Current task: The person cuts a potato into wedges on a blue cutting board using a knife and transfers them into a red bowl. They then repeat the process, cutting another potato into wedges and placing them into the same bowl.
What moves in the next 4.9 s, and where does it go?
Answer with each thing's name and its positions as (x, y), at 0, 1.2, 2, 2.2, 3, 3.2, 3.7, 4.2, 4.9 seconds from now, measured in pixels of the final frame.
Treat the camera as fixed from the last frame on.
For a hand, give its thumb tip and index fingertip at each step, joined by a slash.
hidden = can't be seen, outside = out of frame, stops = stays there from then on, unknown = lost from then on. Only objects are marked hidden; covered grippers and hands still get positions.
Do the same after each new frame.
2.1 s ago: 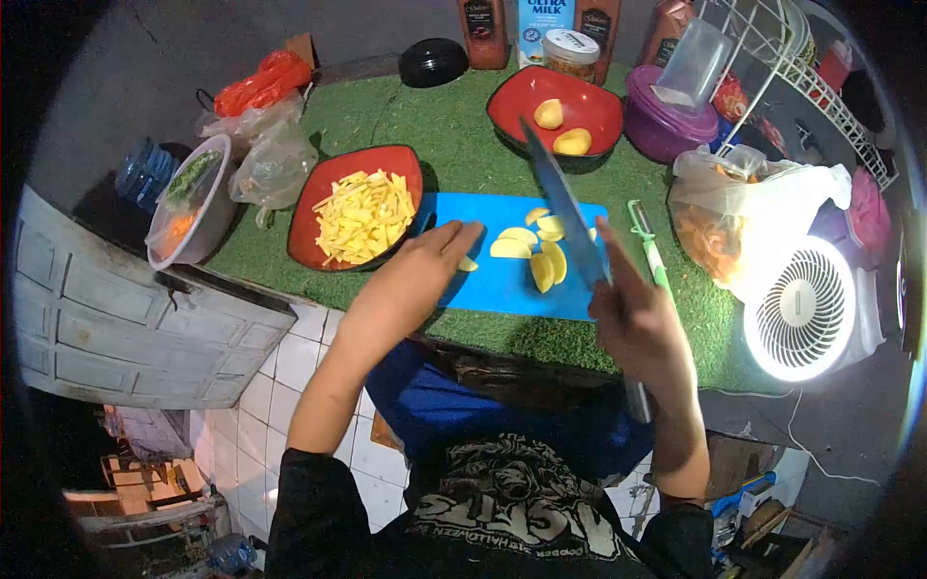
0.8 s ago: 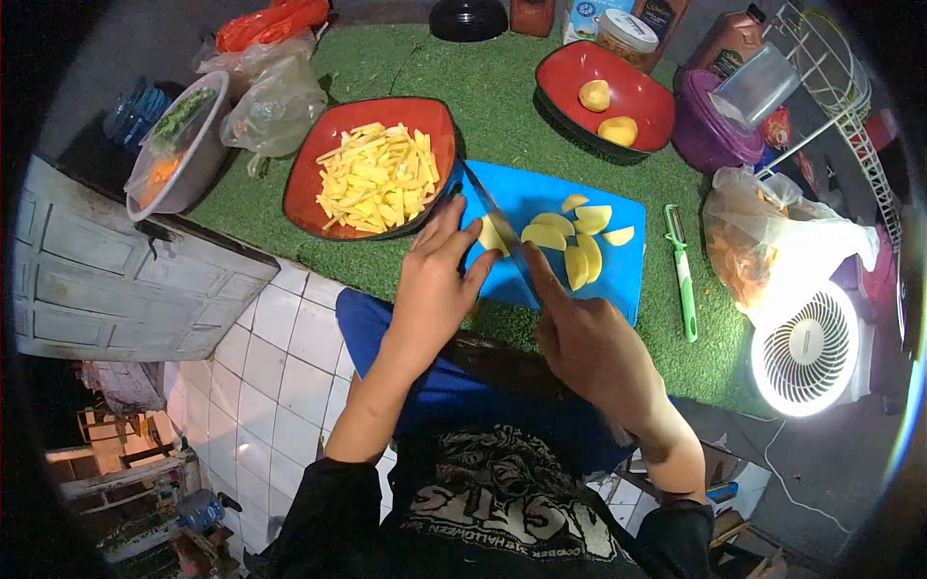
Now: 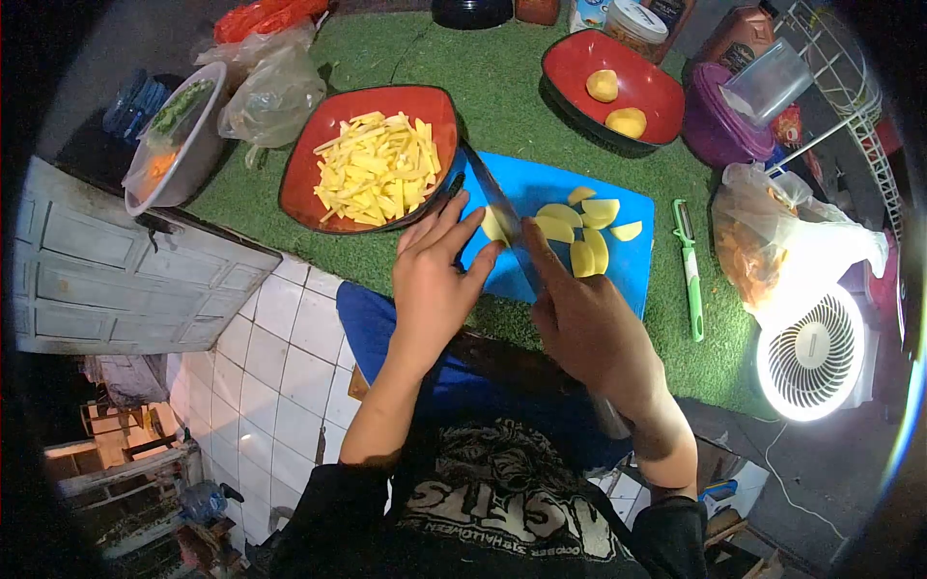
large steel kitchen knife: (510, 229) (496, 210) (489, 207) (487, 205) (594, 207) (483, 146) (386, 174) (437, 125) (520, 137)
yellow potato slice: (494, 224) (492, 227) (490, 227) (492, 226) (504, 238) (487, 144) (392, 146) hidden hidden
left hand: (492, 249)/(479, 211) (490, 247)/(481, 214) (483, 245)/(484, 218) (483, 244)/(481, 220) (475, 258)/(491, 241) (376, 209)/(374, 173) (354, 191)/(390, 128) (330, 159)/(338, 121) (333, 99)/(334, 88)
right hand: (536, 307)/(536, 217) (526, 278)/(528, 255) (513, 276)/(513, 239) (517, 274)/(507, 231) (613, 268)/(617, 177) (524, 253)/(513, 170) (428, 239)/(446, 89) (472, 205)/(509, 59) (543, 208)/(609, 76)

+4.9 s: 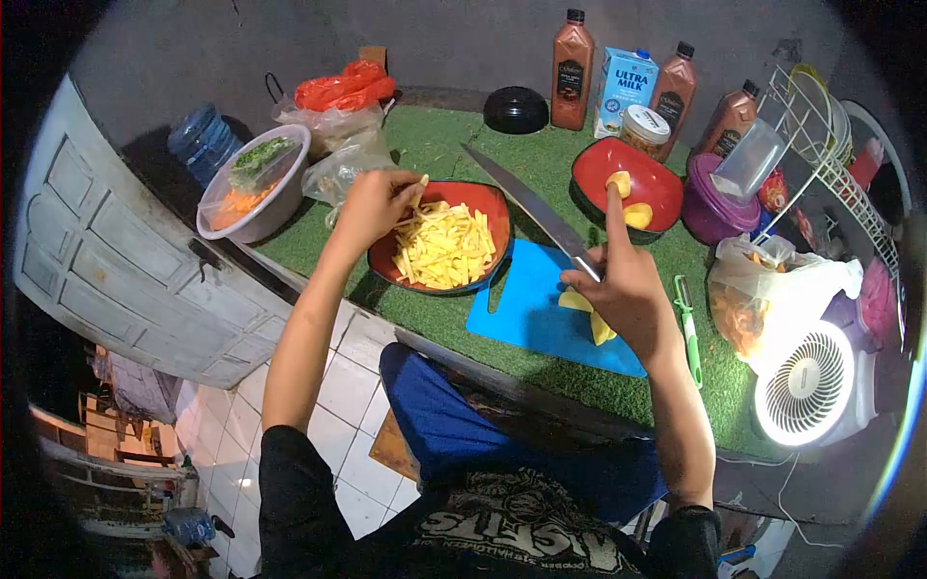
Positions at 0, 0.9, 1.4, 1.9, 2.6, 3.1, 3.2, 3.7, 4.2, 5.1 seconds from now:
large steel kitchen knife: (556, 230) (594, 230) (659, 253) (640, 263) (582, 316) (567, 306) (566, 307) (559, 290) (557, 282) (560, 307)
yellow potato slice: (575, 301) (575, 301) (588, 302) (534, 283) (546, 289) (544, 288) (545, 288) (547, 289) (543, 289) (543, 279)
left hand: (419, 186)/(419, 178) (422, 211)/(432, 195) (579, 314)/(590, 294) (537, 298)/(524, 280) (549, 307)/(536, 277) (543, 305)/(537, 281) (545, 305)/(539, 281) (542, 304)/(541, 285) (540, 303)/(537, 287) (540, 291)/(535, 269)
right hand: (570, 281)/(616, 185) (606, 281)/(656, 203) (664, 312)/(716, 256) (649, 319)/(695, 262) (589, 359)/(607, 307) (578, 373)/(589, 309) (577, 376)/(590, 310) (559, 383)/(570, 317) (557, 367)/(574, 303) (570, 401)/(578, 332)

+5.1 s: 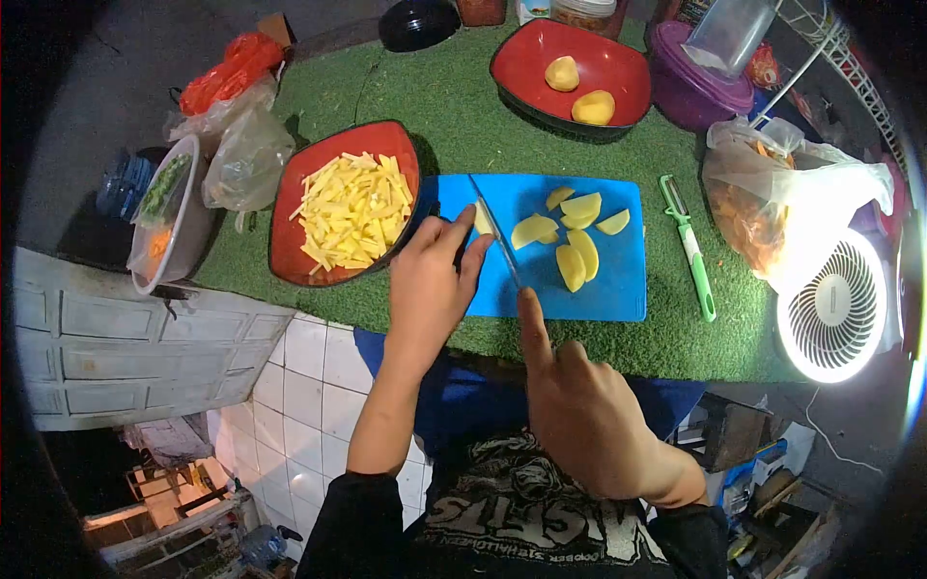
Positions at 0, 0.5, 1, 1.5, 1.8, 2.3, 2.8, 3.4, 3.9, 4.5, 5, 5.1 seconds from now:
large steel kitchen knife: (508, 261) (525, 288) (524, 274) (509, 268) (503, 235) (498, 252) (485, 220) (524, 216) (552, 240) (367, 219) (343, 210) (350, 206)
yellow potato slice: (482, 220) (485, 221) (482, 220) (483, 221) (479, 222) (481, 225) (479, 226) (485, 232) (429, 215) (344, 193) (289, 186) (293, 184)
left hand: (481, 239)/(468, 211) (488, 243)/(473, 213) (485, 244)/(473, 215) (482, 240)/(473, 216) (484, 243)/(473, 217) (480, 242)/(476, 217) (480, 240)/(474, 223) (478, 242)/(486, 214) (481, 245)/(488, 227) (310, 267)/(316, 197) (324, 257)/(325, 216) (320, 258)/(319, 219)
right hand: (547, 382)/(539, 291) (567, 413)/(558, 317) (554, 390)/(557, 295) (548, 380)/(543, 292) (528, 323)/(534, 246) (527, 349)/(527, 270) (507, 299)/(507, 245) (551, 282)/(544, 214) (578, 310)/(575, 235) (435, 298)/(391, 246) (405, 283)/(356, 239) (410, 272)/(363, 233)

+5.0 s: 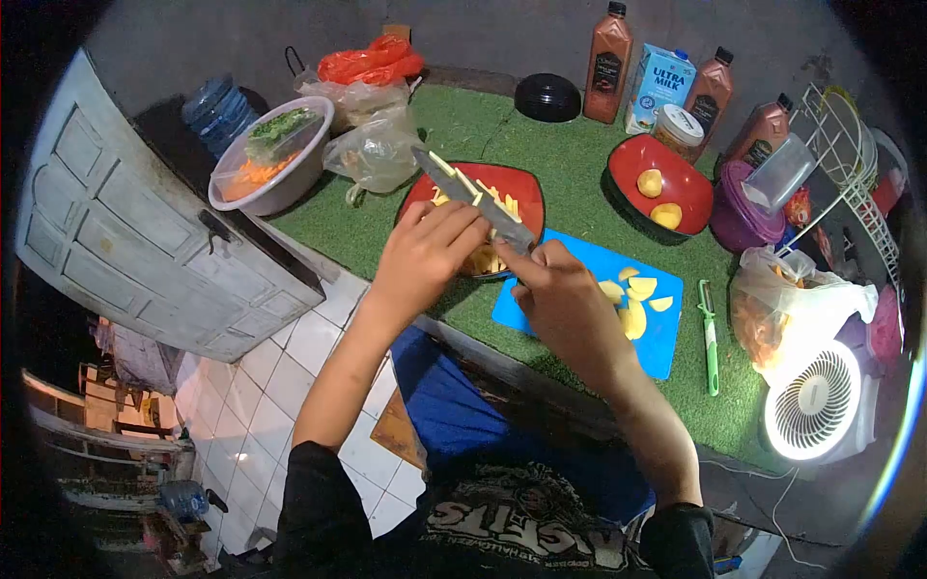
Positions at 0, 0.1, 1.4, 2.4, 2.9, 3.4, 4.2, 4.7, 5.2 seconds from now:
large steel kitchen knife: (501, 221) (502, 222) (532, 216) (509, 229) (667, 206) (708, 292) (601, 312) (593, 316) (590, 276)
yellow potato slice: (466, 185) (466, 185) (489, 162) hidden hidden hidden hidden hidden hidden
yellow potato slice: (607, 289) (607, 289) (607, 289) (607, 289) (607, 289) (593, 272) (574, 283) stops
left hand: (467, 249)/(484, 220) (461, 249)/(476, 220) (434, 225)/(445, 196) (467, 213)/(504, 182) (553, 301)/(584, 271) (593, 292)/(598, 259) (569, 301)/(562, 280) stops
right hand: (524, 291)/(503, 246) (526, 287)/(505, 245) (564, 287)/(542, 246) (534, 288)/(509, 250) (674, 276)/(695, 204) (711, 356)/(730, 303) (604, 385)/(620, 327) (586, 412)/(607, 346) (585, 351)/(607, 292)

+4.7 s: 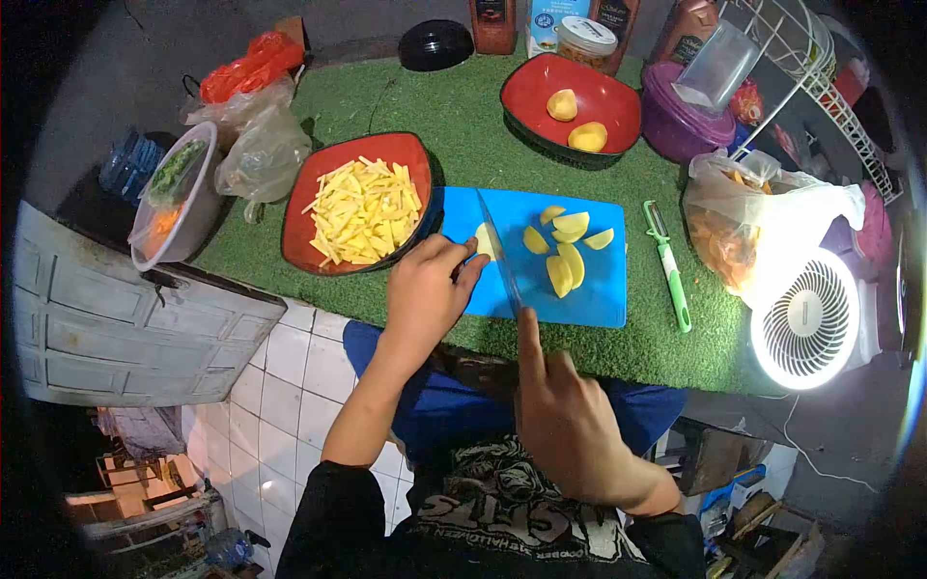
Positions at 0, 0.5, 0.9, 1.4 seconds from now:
large steel kitchen knife: (508, 279) (497, 232) (491, 238) (486, 224)
right hand: (527, 391)/(532, 311) (512, 319)/(522, 246) (513, 331)/(517, 263) (508, 309)/(515, 234)

